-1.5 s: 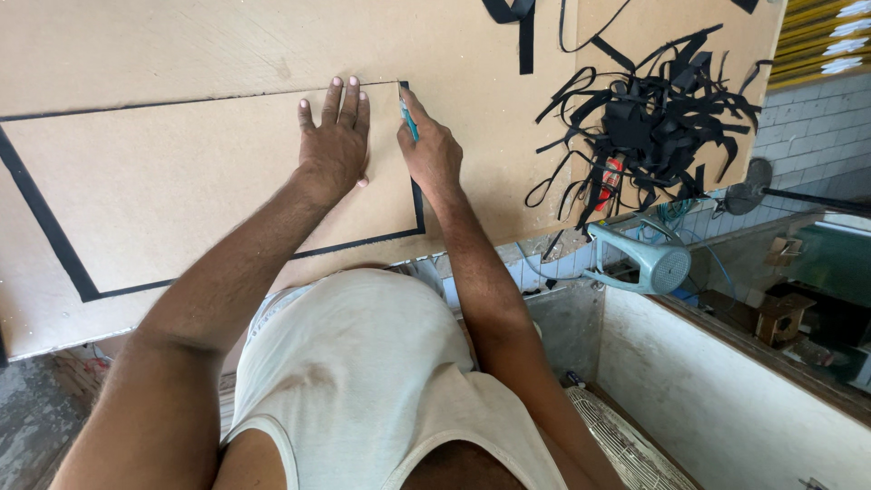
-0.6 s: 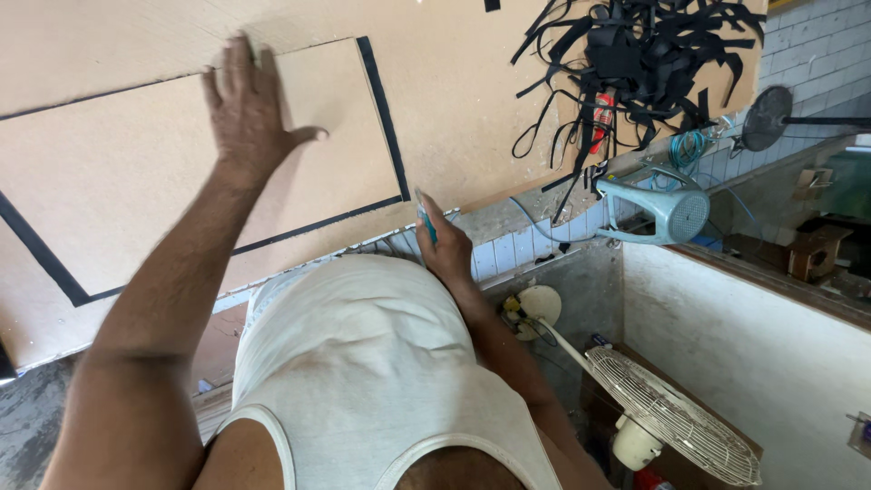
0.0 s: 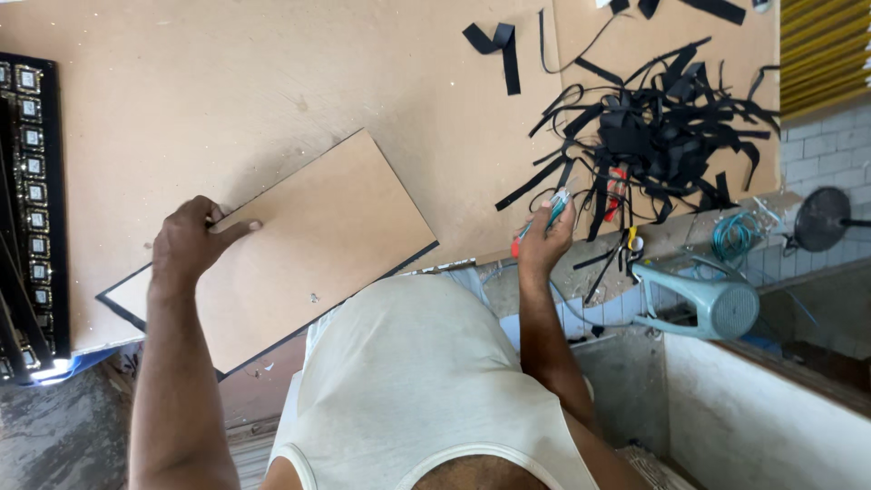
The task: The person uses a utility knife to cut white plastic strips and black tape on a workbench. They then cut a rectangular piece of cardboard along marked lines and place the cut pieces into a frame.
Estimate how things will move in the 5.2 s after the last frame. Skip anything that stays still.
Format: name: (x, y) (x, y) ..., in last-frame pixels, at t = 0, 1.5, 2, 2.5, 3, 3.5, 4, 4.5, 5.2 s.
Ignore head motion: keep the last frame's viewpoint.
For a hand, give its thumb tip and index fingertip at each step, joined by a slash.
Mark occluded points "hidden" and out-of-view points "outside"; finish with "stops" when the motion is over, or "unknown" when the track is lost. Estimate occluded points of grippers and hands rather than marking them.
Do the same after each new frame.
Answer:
teal and red utility knife: (547, 218) (231, 66) (222, 61) (339, 149) (499, 263) (459, 227) (822, 128) (444, 162) (390, 133)
rectangular brown board with black edging: (279, 252) (300, 197) (300, 197) (300, 197) (300, 212) (299, 229) (247, 219) (278, 234) (277, 234)
long black trim strip: (320, 317) (361, 144) (361, 144) (361, 144) (361, 144) (371, 177) hidden hidden hidden
wide black trim strip: (129, 316) (389, 270) (389, 270) (389, 270) (404, 288) (418, 305) (420, 206) (409, 163) (501, 109)
left hand: (258, 228)/(217, 222) (323, 202)/(261, 137) (273, 195)/(263, 137) (340, 205)/(268, 139) unknown
right hand: (545, 206)/(558, 191) (216, 71)/(194, 32) (210, 66)/(184, 34) (333, 153)/(308, 128) (490, 261)/(475, 240) (462, 226)/(468, 218) (819, 112)/(865, 102) (438, 166)/(439, 134) (384, 137)/(376, 103)

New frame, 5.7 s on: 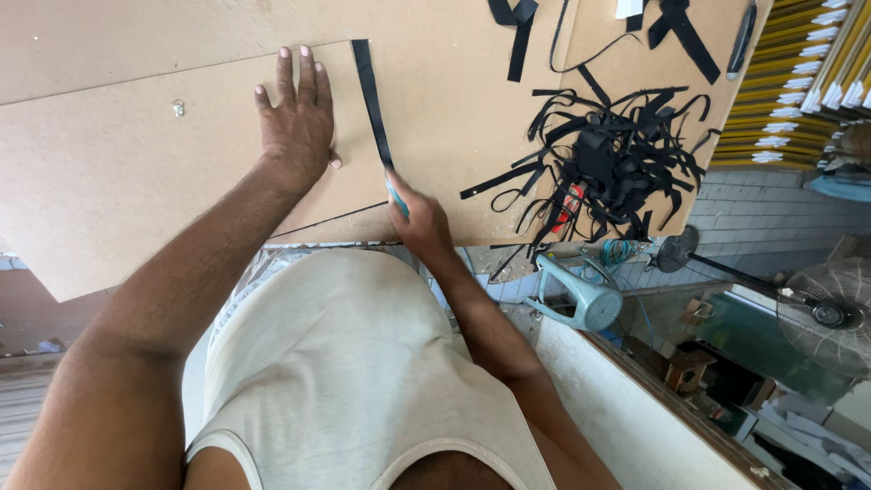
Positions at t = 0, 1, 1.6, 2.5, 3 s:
teal and red utility knife: (397, 199) (532, 204) (532, 192) outside outside
rectangular brown board with black edging: (184, 157) (215, 233) (195, 149) (158, 113) (158, 113)
left hand: (339, 168)/(316, 66) (217, 218)/(159, 186) (164, 175)/(82, 182) (261, 131)/(151, 24) (229, 117)/(151, 20)
right hand: (391, 198)/(389, 163) (533, 192)/(547, 174) (528, 183)/(534, 160) outside outside

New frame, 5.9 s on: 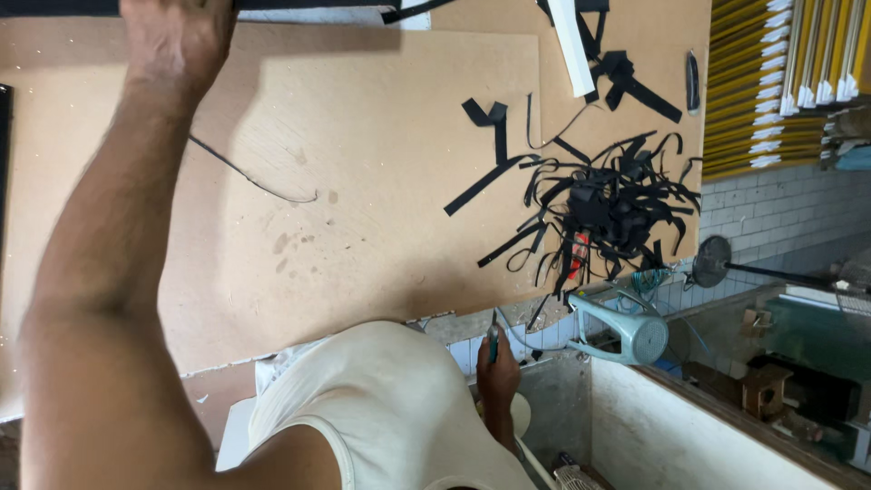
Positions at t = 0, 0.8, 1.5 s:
teal and red utility knife: (493, 343) (455, 256) (409, 197)
rectangular brown board with black edging: (204, 8) (257, 261) (253, 268)
wide black trim strip: hidden (416, 226) (420, 254)
long narrow black trim strip: hidden (319, 321) (340, 313)
left hand: (235, 5)/(208, 9) (368, 247)/(356, 179) (371, 251)/(365, 178)
right hand: (488, 341)/(498, 327) (447, 258)/(457, 230) (399, 197)/(400, 164)

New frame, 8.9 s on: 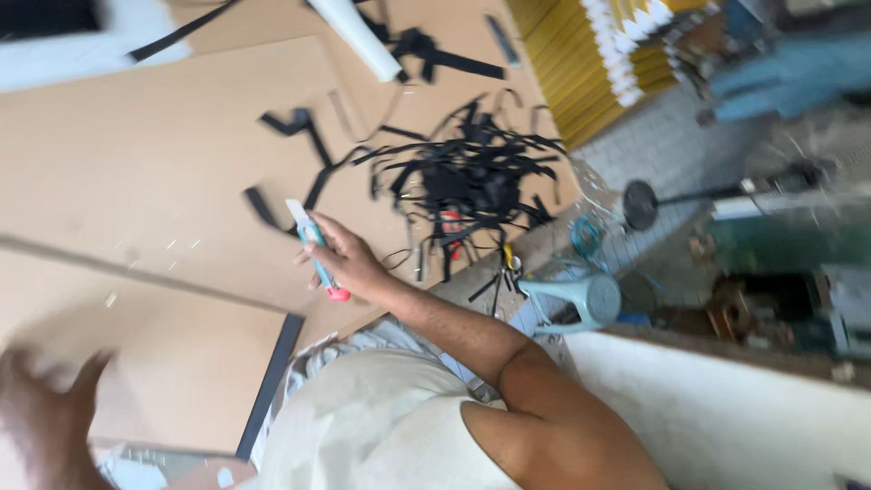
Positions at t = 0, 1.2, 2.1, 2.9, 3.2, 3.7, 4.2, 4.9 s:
teal and red utility knife: (317, 253) outside (333, 325) (285, 315) (356, 190) (483, 211) (166, 252) (172, 252)
rectangular brown board with black edging: (129, 361) (97, 343) (97, 343) (103, 443) outside (95, 385) stops
long narrow black trim strip: hidden (172, 255) (172, 255) (131, 270) (193, 238) (336, 189) (304, 199) (304, 199)
wide black trim strip: (269, 385) (273, 378) (273, 378) (299, 484) (248, 396) (281, 207) stops
left hand: (122, 341)/(25, 340) (50, 352)/outside (138, 342)/outside outside outside (215, 387)/(223, 407) (193, 321)/(114, 255) (196, 321)/(116, 254)
right hand: (308, 247)/(304, 213) outside (329, 325)/(302, 312) (291, 324)/(290, 305) (357, 202)/(366, 198) (470, 207)/(481, 193) (155, 257)/(138, 220) (167, 260)/(146, 231)

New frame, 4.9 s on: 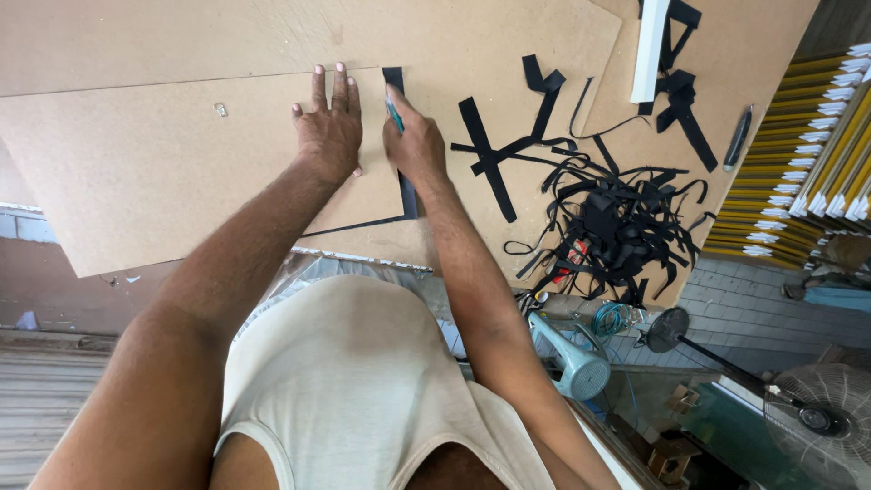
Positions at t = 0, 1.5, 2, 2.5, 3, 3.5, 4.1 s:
teal and red utility knife: (395, 116) (494, 262) (523, 249) (511, 226) (310, 47) outside (348, 150)
rectangular brown board with black edging: (220, 163) (220, 163) (223, 154) (225, 144) (228, 134) (236, 131) (236, 131)
thin black trim strip: hidden hidden hidden hidden (280, 49) (300, 84) (300, 84)
right hand: (388, 119)/(390, 83) (491, 262)/(513, 248) (516, 251)/(537, 229) (502, 224)/(516, 203) (301, 53)/(297, 2) outside (335, 150)/(321, 113)

